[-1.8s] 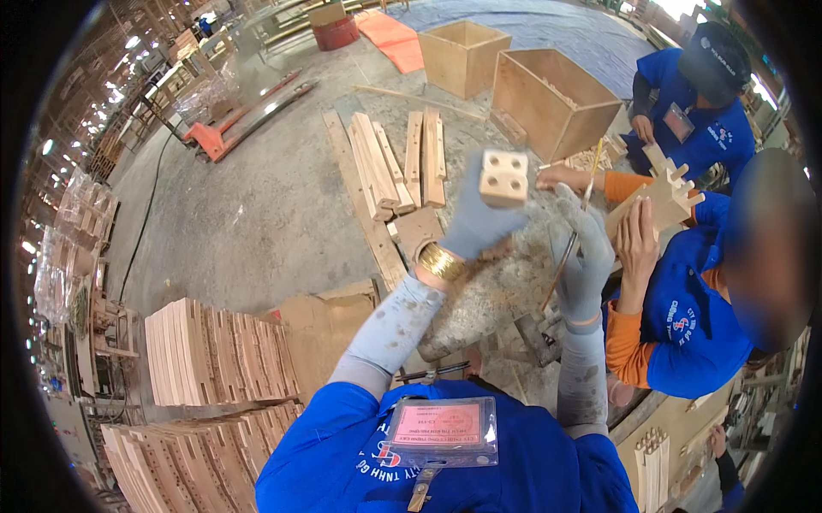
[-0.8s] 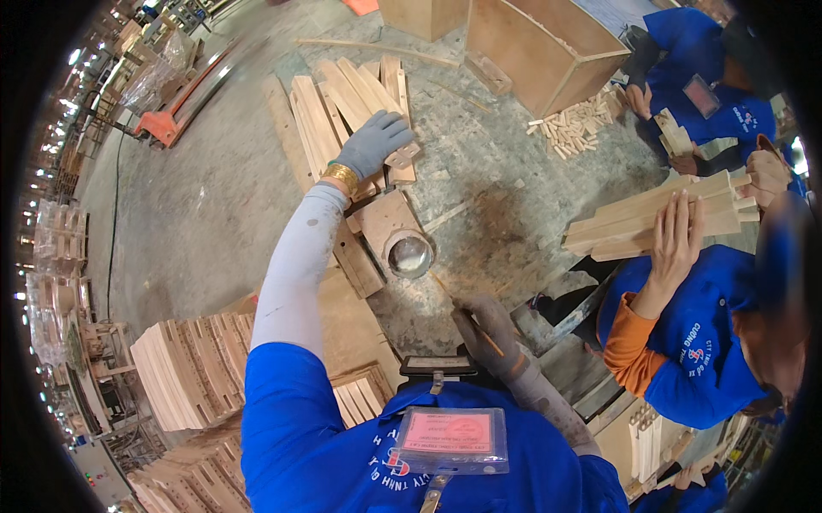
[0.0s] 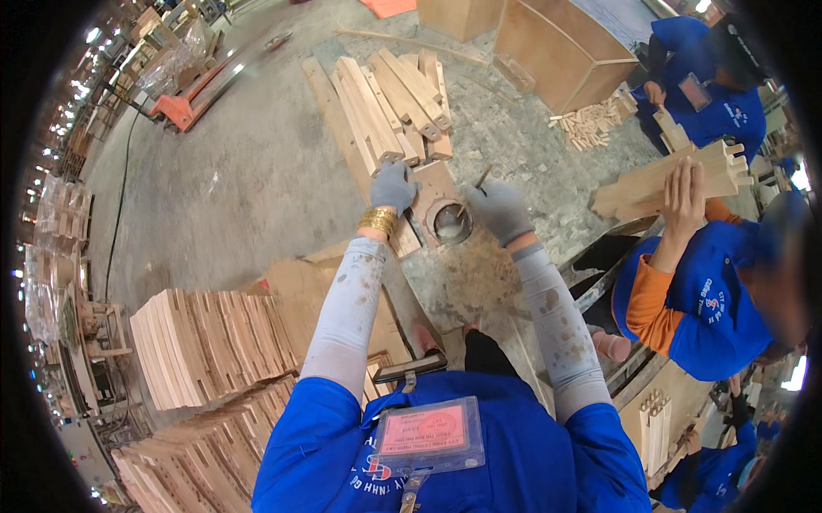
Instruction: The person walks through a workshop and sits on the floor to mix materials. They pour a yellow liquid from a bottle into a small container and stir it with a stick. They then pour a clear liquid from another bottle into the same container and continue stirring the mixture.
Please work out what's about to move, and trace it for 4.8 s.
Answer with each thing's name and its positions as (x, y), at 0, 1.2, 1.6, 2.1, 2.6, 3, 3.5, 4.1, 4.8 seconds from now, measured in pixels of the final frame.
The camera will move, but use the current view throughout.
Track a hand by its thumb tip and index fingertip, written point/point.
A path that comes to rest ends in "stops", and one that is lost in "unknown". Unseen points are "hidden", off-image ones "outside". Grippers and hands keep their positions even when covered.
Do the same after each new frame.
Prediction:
glue cup on brown board: (444, 213) (427, 203) (430, 200) (425, 210) (425, 210) (425, 210) hidden hidden hidden
thin metal glue applicator: (465, 208) (465, 205) (473, 217) (481, 224) (481, 224) (481, 224) (481, 224) hidden hidden
bunch of thin wooden sticks: (484, 177) hidden hidden hidden hidden (531, 333) (572, 436) (528, 500) outside
left hand: (416, 181)/(403, 172) (385, 201)/(379, 204) (387, 197)/(378, 197) (337, 258)/(323, 256) (336, 257)/(326, 254) (471, 189)/(473, 188) (533, 391)/(536, 391) (545, 449)/(544, 450) outside
right hand: (468, 190)/(477, 197) (502, 206)/(498, 207) (497, 223)/(485, 230) (489, 100)/(488, 102) (468, 99)/(470, 104) (547, 315)/(532, 309) (547, 450)/(563, 442) outside/(511, 495) outside

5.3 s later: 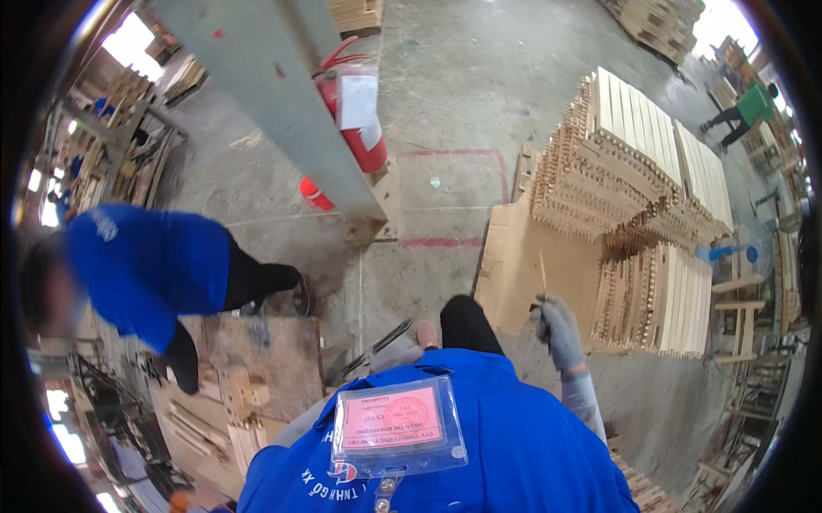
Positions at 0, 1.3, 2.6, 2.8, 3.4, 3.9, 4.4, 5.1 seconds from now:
bunch of thin wooden sticks: (543, 276) (432, 122) (387, 102) (345, 85) (257, 75) (172, 144) (110, 244) (108, 376)
left hand: (420, 370)/(424, 363) (439, 126)/(443, 132) (388, 84)/(393, 87) (357, 71)/(363, 75) (279, 60)/(280, 68) (178, 145)/(180, 151) (112, 234)/(116, 232) (106, 367)/(108, 364)
right hand: (547, 306)/(538, 300) (445, 121)/(452, 123) (395, 100)/(399, 103) (355, 82)/(359, 83) (264, 75)/(265, 76) (174, 143)/(177, 146) (113, 228)/(117, 224) (106, 355)/(108, 355)

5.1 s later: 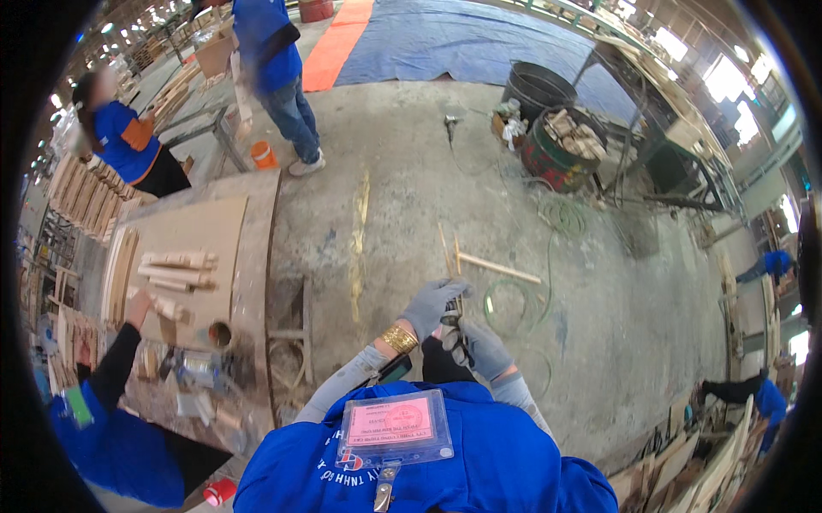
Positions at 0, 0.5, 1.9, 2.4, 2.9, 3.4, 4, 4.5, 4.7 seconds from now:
bunch of thin wooden sticks: (451, 256) (421, 101) (481, 88) (501, 113) (521, 120) (509, 111) (506, 107) (509, 115) (509, 116)
larger cup on green base: hidden hidden (510, 123) (510, 123) (510, 122) (503, 101) (486, 84) (492, 89) (492, 91)
smaller cup on green base: hidden hidden (516, 117) (516, 117) (518, 116) (503, 108) (495, 103) stops
left hand: (460, 281)/(470, 289) (430, 113)/(436, 120) (464, 57)/(464, 62) (487, 99)/(487, 102) (506, 112)/(505, 117) (492, 89)/(494, 92) (475, 79)/(477, 80) (481, 81)/(483, 83) (481, 82)/(484, 84)
right hand: (466, 319)/(449, 326) (429, 122)/(421, 130) (469, 78)/(465, 81) (495, 105)/(495, 109) (511, 115)/(511, 117) (497, 107)/(498, 109) (495, 104)/(496, 107) (508, 112)/(510, 116) (518, 102)/(525, 105)

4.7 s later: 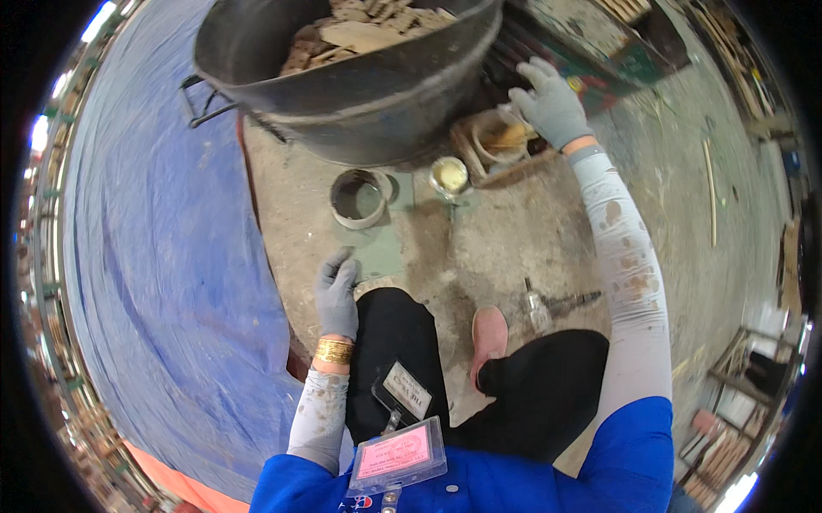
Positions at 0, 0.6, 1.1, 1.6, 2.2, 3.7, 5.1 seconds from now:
single wooden stirring stick: hidden (517, 150) (517, 150) (525, 149) (534, 149) (571, 212) (597, 239)
larger cup on green base: (361, 205) (517, 255) (527, 245) stops
crumpled white rag: (567, 135) (567, 135) (567, 135) (567, 135) (567, 135) (570, 190) (570, 202)
left hand: (349, 265)/(344, 248) (489, 253)/(496, 238) (466, 243)/(462, 224) (424, 249)/(416, 233) (437, 248)/(429, 234) (578, 184)/(574, 183) (570, 193)/(566, 191)
right hand: (516, 90)/(523, 67) (552, 312)/(555, 294) (545, 191)/(554, 174) (507, 145)/(505, 142) (575, 158)/(571, 161) (569, 225)/(563, 221) (594, 271)/(592, 272)

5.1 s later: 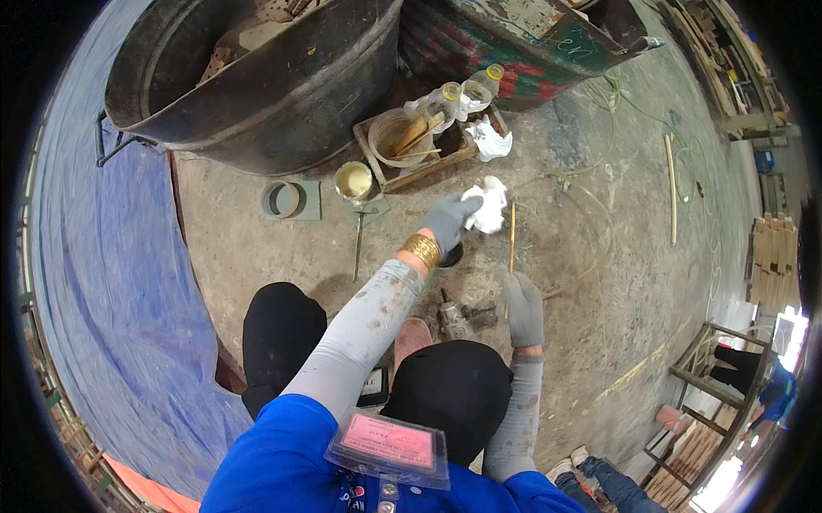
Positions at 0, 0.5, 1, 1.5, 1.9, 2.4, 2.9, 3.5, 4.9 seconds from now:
single wooden stirring stick: (511, 250) (483, 272) (493, 272) (514, 259) (512, 257) (509, 255) (497, 257) (532, 270) hidden
larger cup on green base: (450, 254) (450, 254) (450, 254) (450, 254) (450, 254) (450, 254) (450, 254) hidden (472, 258)
crumpled white rag: (487, 205) (495, 217) (501, 217) (486, 200) (501, 218) (475, 186) (506, 212) (479, 161) (475, 181)
left hand: (481, 197)/(479, 194) (503, 217)/(495, 214) (499, 206)/(496, 204) (485, 197)/(490, 186) (501, 212)/(490, 196) (466, 168)/(467, 166) (505, 212)/(495, 191) (508, 183)/(494, 171) (439, 270)/(438, 241)
right hand: (506, 286)/(505, 286) (492, 249)/(484, 259) (497, 263)/(494, 275) (517, 264)/(505, 278) (488, 270)/(488, 265) (510, 277)/(502, 298) (494, 266)/(491, 273) (529, 287)/(530, 271) (527, 316)/(541, 315)

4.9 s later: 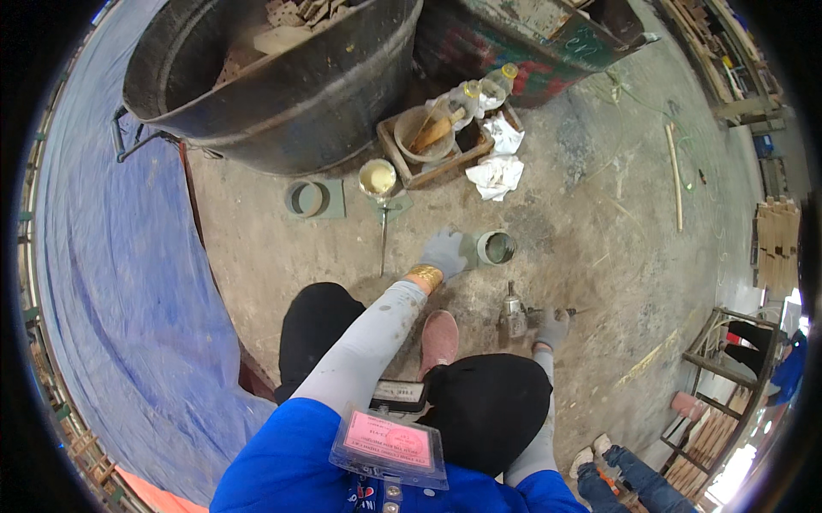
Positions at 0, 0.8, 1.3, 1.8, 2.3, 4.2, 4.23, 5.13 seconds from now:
single wooden stirring stick: hidden (513, 78) (632, 128) (563, 201) (505, 254) (511, 253) (511, 251) (445, 263)
cloth-wrapped bottle of yellow liquid: (493, 88) (495, 79) (593, 127) (520, 263) (451, 299) (458, 293) (459, 292) (201, 253)
left hand: (463, 261)/(460, 234) (364, 265)/(356, 245) (408, 236)/(397, 198) (493, 273)/(489, 232) (440, 316)/(439, 280) (448, 312)/(448, 277) (448, 311)/(448, 275) (218, 271)/(197, 242)
right hand: (547, 302)/(560, 301) (474, 90)/(514, 86) (577, 133)/(585, 122) (561, 267)/(567, 252) (519, 261)/(516, 260) (527, 271)/(525, 263) (528, 270)/(527, 263) (445, 273)/(463, 245)

